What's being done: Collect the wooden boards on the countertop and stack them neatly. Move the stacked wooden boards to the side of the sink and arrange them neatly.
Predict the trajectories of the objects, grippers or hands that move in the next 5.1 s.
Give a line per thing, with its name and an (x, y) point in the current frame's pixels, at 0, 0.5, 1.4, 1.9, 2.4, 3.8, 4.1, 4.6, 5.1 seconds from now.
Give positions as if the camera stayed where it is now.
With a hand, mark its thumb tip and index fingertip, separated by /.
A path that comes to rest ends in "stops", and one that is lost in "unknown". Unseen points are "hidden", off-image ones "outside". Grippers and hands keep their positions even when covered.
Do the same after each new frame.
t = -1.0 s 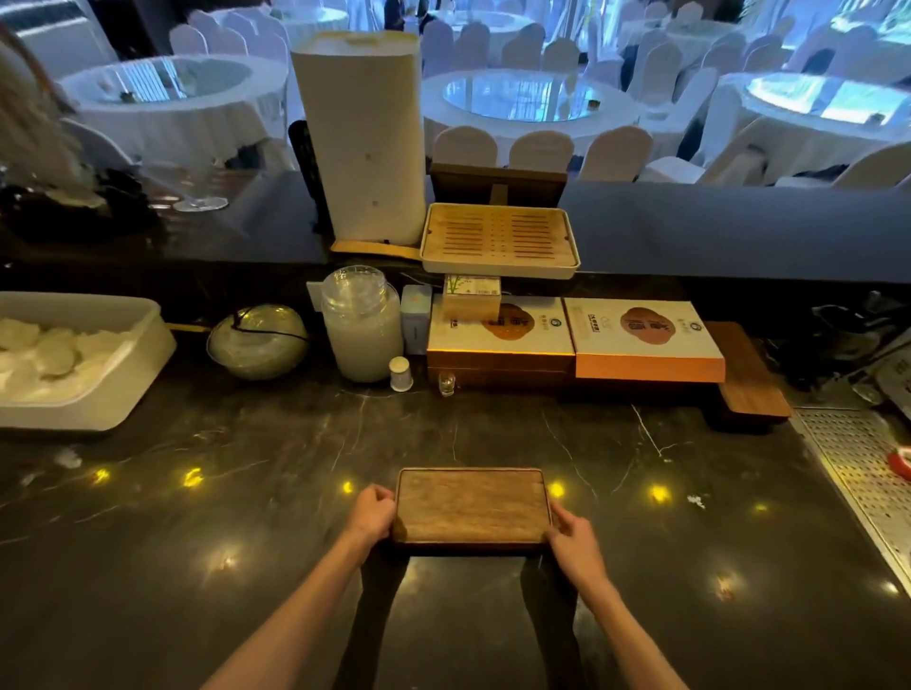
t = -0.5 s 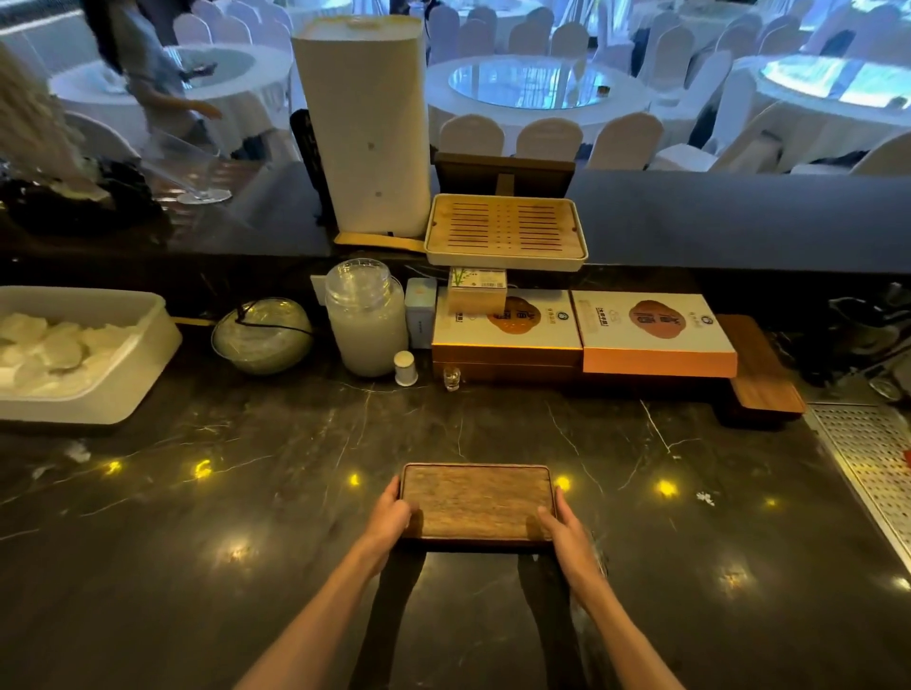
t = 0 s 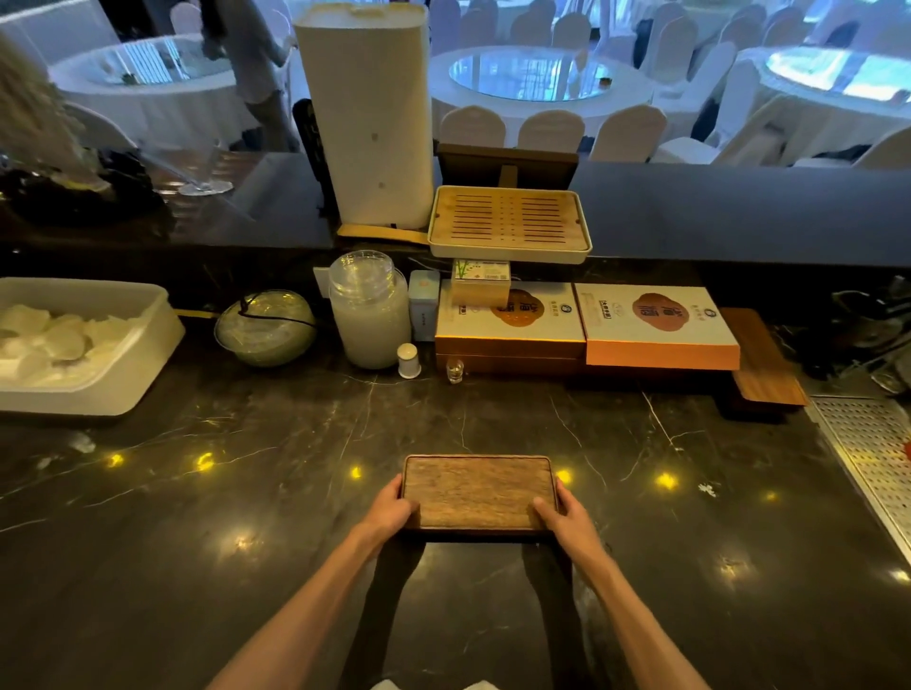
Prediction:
stack of rectangular wooden boards: (478, 495) (480, 498) (490, 515) (489, 514) (483, 520) outside outside outside outside
left hand: (419, 504)/(422, 478) (421, 499)/(412, 461) (483, 524)/(484, 489) (466, 529)/(450, 496) (459, 537)/(439, 499) outside outside outside outside
right hand: (533, 500)/(550, 477) (547, 506)/(555, 466) (486, 526)/(493, 494) (510, 536)/(526, 502) (462, 543)/(489, 492) outside outside outside outside

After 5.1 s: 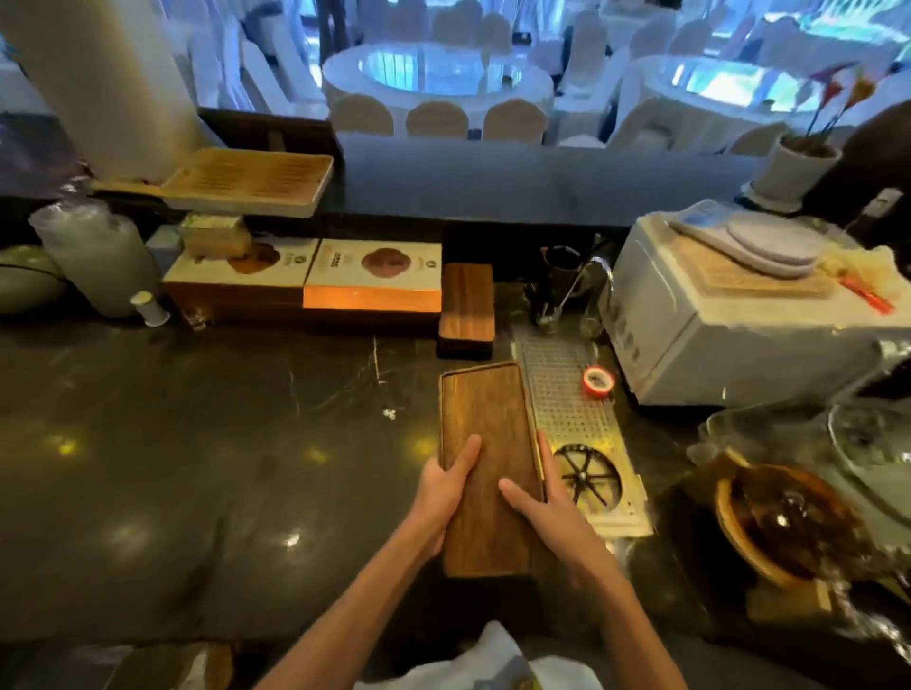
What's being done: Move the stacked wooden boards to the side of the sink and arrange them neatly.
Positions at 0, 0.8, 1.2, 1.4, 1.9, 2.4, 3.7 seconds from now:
stack of rectangular wooden boards: (488, 467) (480, 294) (470, 292) (470, 291) (472, 283) (469, 285) (475, 275)
left hand: (481, 440)/(469, 441) (463, 310)/(433, 314) (460, 318)/(457, 326) (461, 320)/(456, 326) (466, 299)/(471, 305) (465, 305)/(468, 317) (474, 334)/(476, 298)
right hand: (497, 479)/(544, 425) (487, 303)/(493, 296) (474, 296)/(488, 288) (475, 293)/(484, 286) (476, 286)/(492, 284) (473, 284)/(491, 284) (486, 297)/(499, 281)

